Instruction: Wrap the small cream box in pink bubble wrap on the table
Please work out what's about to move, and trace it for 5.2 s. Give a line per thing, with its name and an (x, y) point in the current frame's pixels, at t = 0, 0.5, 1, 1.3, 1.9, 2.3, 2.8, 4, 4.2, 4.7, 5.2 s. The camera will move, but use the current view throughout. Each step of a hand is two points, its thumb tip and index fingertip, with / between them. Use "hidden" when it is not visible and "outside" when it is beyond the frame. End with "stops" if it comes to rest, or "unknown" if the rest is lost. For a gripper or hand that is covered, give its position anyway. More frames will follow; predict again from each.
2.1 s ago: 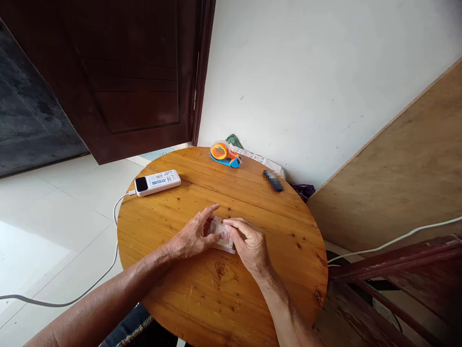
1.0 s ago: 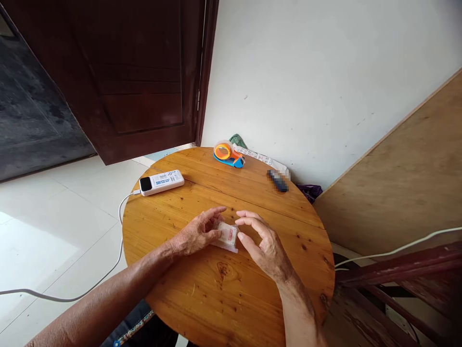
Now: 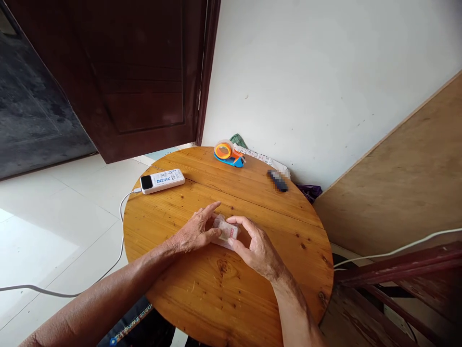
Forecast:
pink bubble wrap sheet: (225, 232) (224, 233) (230, 239) (225, 238) (217, 250) (226, 244) (225, 232) (221, 220) (220, 219) (225, 223) (217, 242)
small cream box: (225, 232) (225, 233) (228, 245) (222, 251) (205, 264) (204, 262) (211, 247) (219, 234) stops
left hand: (218, 231)/(220, 203) (219, 232)/(221, 204) (223, 253)/(233, 213) (222, 242)/(231, 222) (216, 228)/(227, 212) (210, 216)/(225, 205) (223, 221)/(217, 206) (192, 195)/(196, 191) (198, 198)/(206, 193) (220, 230)/(213, 238) unknown
right hand: (232, 238)/(227, 223) (240, 223)/(237, 227) (261, 209)/(256, 216) (255, 211)/(251, 206) (232, 221)/(235, 227) (248, 213)/(251, 228) (246, 214)/(246, 213) (258, 220)/(257, 209) (255, 220)/(253, 211) stops

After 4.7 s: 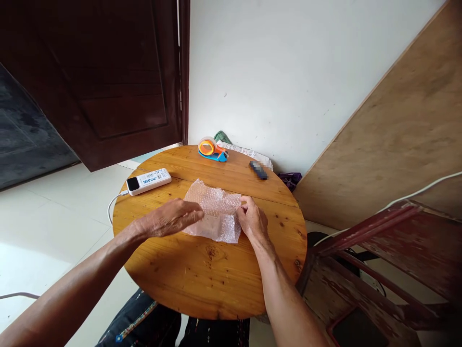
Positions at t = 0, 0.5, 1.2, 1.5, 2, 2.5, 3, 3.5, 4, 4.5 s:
pink bubble wrap sheet: (213, 212) (208, 231) (203, 230) (207, 230) (206, 234) (212, 233) (211, 232) (209, 232) (211, 228) (211, 228)
small cream box: (209, 224) (209, 224) (224, 222) (266, 222) (269, 220) (269, 220) (269, 220) (269, 220) (269, 220) (258, 211)
right hand: (241, 207)/(239, 200) (239, 207)/(238, 200) (229, 229)/(226, 207) (272, 228)/(270, 208) (222, 203)/(215, 206) (231, 194)/(228, 189) (233, 195)/(229, 187) (221, 208)/(216, 211) (232, 202)/(225, 200) (251, 219)/(252, 207)

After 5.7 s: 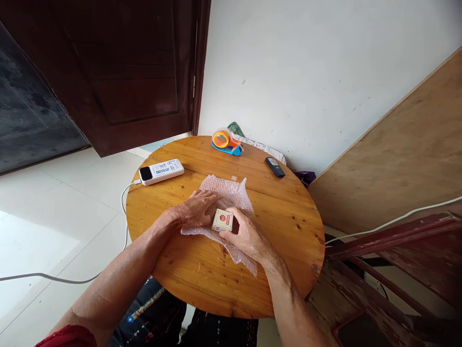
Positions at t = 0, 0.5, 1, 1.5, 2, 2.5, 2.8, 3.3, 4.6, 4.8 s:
pink bubble wrap sheet: (220, 218) (220, 221) (223, 220) (224, 210) (227, 207) (233, 213) (233, 217) (234, 211) (225, 209) (225, 208)
left hand: (209, 216)/(224, 198) (208, 216)/(225, 200) (208, 251)/(220, 235) (217, 231)/(220, 232) (221, 220)/(220, 224) (223, 222)/(219, 225) (223, 222)/(224, 218) (223, 218)/(223, 216) (199, 217)/(194, 211) (199, 216)/(195, 219)
right hand: (224, 232)/(224, 218) (225, 232)/(223, 217) (225, 229)/(223, 217) (229, 230)/(226, 211) (235, 218)/(237, 223) (238, 218)/(240, 224) (241, 220)/(241, 221) (226, 235)/(224, 236) (223, 234)/(220, 225) (222, 233)/(220, 226)

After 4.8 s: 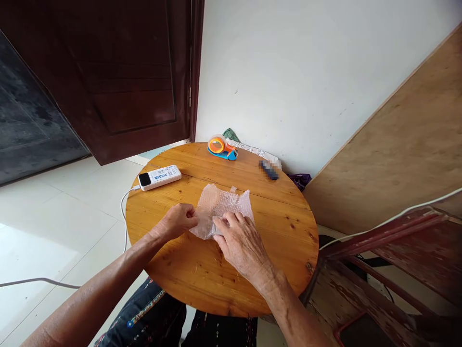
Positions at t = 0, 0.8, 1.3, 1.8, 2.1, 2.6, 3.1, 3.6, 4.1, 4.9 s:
pink bubble wrap sheet: (220, 210) (235, 219) (236, 222) (231, 216) (230, 210) (229, 213) (230, 217) stops
left hand: (196, 219)/(192, 222) (221, 229)/(224, 231) (223, 229)/(226, 232) (225, 230)/(226, 231) (224, 229)/(227, 228) (221, 235)/(226, 209) (222, 234)/(229, 210) (223, 239)/(235, 206) (225, 238)/(234, 221) (224, 237)/(235, 209)
right hand: (218, 234)/(216, 227) (251, 231)/(247, 220) (254, 232)/(267, 219) (243, 227)/(243, 213) (230, 225)/(229, 212) (229, 239)/(227, 211) (252, 228)/(249, 210) (236, 203)/(221, 198) (243, 199)/(243, 185) (233, 201)/(237, 203)

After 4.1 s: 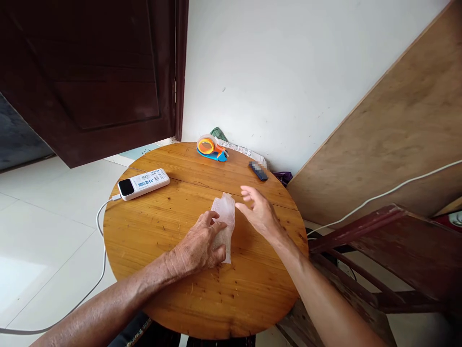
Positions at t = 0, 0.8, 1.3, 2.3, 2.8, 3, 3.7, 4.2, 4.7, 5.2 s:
pink bubble wrap sheet: (223, 227) (224, 226) (224, 223) (218, 231) (213, 247) (215, 246) (213, 227) stops
left hand: (219, 248)/(228, 228) (218, 246)/(228, 215) (220, 245)/(228, 236) (218, 239)/(217, 219) (203, 257)/(213, 240) (207, 255)/(215, 241) (214, 228)/(209, 223) (214, 225)/(211, 207) (213, 221)/(210, 205) (213, 220)/(210, 206)
right hand: (235, 203)/(235, 188) (226, 206)/(230, 208) (225, 206)/(228, 207) (225, 231)/(224, 234) (227, 256)/(223, 260) (227, 255)/(223, 259) (217, 220)/(216, 215) (218, 213)/(216, 221) (218, 214)/(217, 221) (217, 215)/(209, 216)

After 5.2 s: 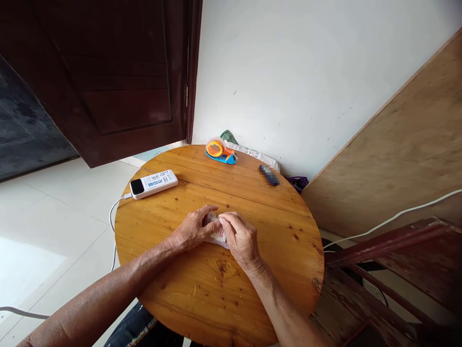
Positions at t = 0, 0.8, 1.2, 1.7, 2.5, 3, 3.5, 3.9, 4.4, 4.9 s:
left hand: (219, 223)/(217, 209) (215, 232)/(216, 219) (214, 230)/(216, 215) (215, 232)/(216, 224) (213, 232)/(216, 223) (212, 230)/(214, 223) (197, 208)/(199, 204) (195, 209)/(200, 205) stops
right hand: (224, 219)/(215, 218) (223, 215)/(216, 217) (222, 231)/(214, 224) (222, 230)/(218, 232) (225, 230)/(216, 229) (240, 216)/(235, 215) (242, 210)/(239, 213) (244, 207)/(241, 210) (248, 204)/(242, 214) (247, 205)/(242, 213)

